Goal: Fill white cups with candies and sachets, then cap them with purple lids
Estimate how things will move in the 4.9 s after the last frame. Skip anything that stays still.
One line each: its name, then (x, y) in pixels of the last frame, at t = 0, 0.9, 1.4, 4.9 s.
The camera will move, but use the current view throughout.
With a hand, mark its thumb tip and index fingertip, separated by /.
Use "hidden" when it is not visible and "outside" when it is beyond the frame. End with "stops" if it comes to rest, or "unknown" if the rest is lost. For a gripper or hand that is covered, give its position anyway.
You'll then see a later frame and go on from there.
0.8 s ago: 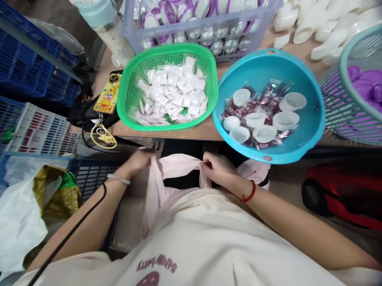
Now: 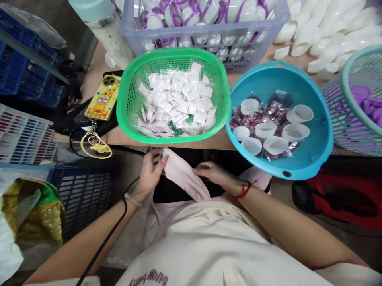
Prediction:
left hand: (167, 156)/(162, 148) (160, 171)/(170, 169) (203, 179)/(210, 177) (264, 202)/(272, 195)
right hand: (191, 172)/(196, 172) (190, 155)/(191, 159) (225, 184)/(220, 185) (275, 165)/(276, 164)

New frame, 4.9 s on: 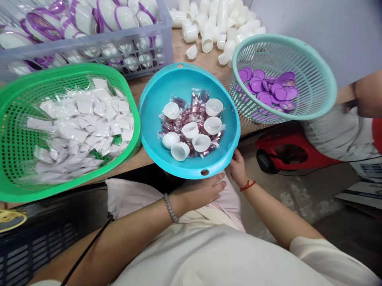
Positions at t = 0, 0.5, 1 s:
left hand: (219, 195)/(224, 185) (170, 195)/(180, 187) (119, 226)/(118, 223)
right hand: (223, 155)/(225, 153) (227, 181)/(231, 163) (217, 176)/(216, 160)

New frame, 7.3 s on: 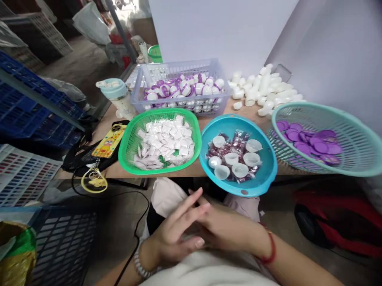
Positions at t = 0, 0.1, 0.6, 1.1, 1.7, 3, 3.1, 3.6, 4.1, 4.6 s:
left hand: (197, 239)/(205, 205) (180, 209)/(187, 192) (173, 166)/(173, 169) (160, 211)/(165, 208) (148, 218)/(151, 214) (197, 232)/(204, 208) (205, 234)/(210, 204) (204, 194)/(202, 184) (208, 190)/(209, 184) (186, 178)/(200, 180)

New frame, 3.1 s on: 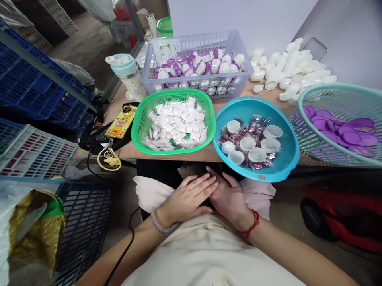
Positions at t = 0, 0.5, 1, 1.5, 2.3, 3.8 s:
left hand: (215, 214)/(220, 187) (213, 178)/(211, 170) (217, 175)/(218, 169) (195, 162)/(209, 165) (190, 166)/(197, 164) (172, 118)/(217, 112)
right hand: (221, 174)/(208, 168) (227, 168)/(204, 168) (220, 169)/(201, 167) (199, 186)/(201, 171) (190, 196)/(195, 174) (198, 202)/(172, 166)

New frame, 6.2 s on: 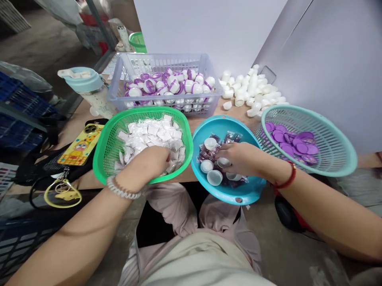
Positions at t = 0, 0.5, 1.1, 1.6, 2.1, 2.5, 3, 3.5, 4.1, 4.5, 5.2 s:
white plastic cup: (224, 161) (230, 152) (210, 157) (208, 148) (198, 148) (203, 146) (206, 162) (192, 165) (211, 165) stops
purple lid: hidden hidden hidden hidden hidden hidden hidden (281, 141) (229, 150) (218, 150) (210, 153)
dark red wrapped candy: hidden hidden hidden hidden (224, 149) (209, 151) (213, 157) hidden hidden hidden hidden
left hand: (165, 162)/(168, 164) (168, 166)/(172, 166) (208, 153)/(207, 153) (217, 146)/(209, 143) (205, 144)/(200, 142) (214, 156)/(209, 134) (214, 166)/(215, 155) (191, 168)/(197, 156) (224, 177)/(216, 154) (220, 179)/(205, 153) (214, 164)/(198, 160)
right hand: (224, 165)/(219, 162) (230, 158)/(216, 145) (207, 168)/(205, 142) (207, 160)/(213, 124) (225, 149)/(222, 150) (211, 150)/(208, 159) (213, 155)/(209, 149) (281, 147)/(278, 144) (232, 160)/(236, 152) (212, 194)/(228, 151) (217, 172)/(216, 152)

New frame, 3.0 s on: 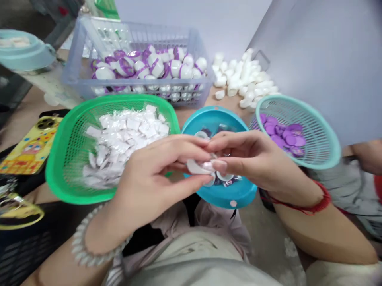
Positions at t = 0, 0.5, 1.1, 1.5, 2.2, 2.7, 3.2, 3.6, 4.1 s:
white plastic cup: (200, 167) (184, 169) (211, 173) (214, 184) (211, 179) (204, 175) (210, 183) (232, 202) (211, 224)
purple lid: hidden (275, 134) (235, 160) (220, 162) (206, 162) (193, 161) (209, 171) (227, 181) (208, 205)
left hand: (211, 175)/(212, 162) (181, 176)/(188, 162) (225, 191)/(214, 164) (225, 208)/(200, 168) (213, 181)/(190, 169) (209, 163)/(200, 181) (207, 163)/(194, 194) (215, 206)/(199, 188) (216, 216)/(206, 205)
right hand: (210, 162)/(203, 152) (274, 140)/(272, 136) (239, 175)/(248, 166) (212, 222)/(236, 166) (218, 193)/(213, 159) (216, 175)/(200, 161) (220, 192)/(209, 167) (233, 233)/(230, 173) (201, 227)/(220, 206)

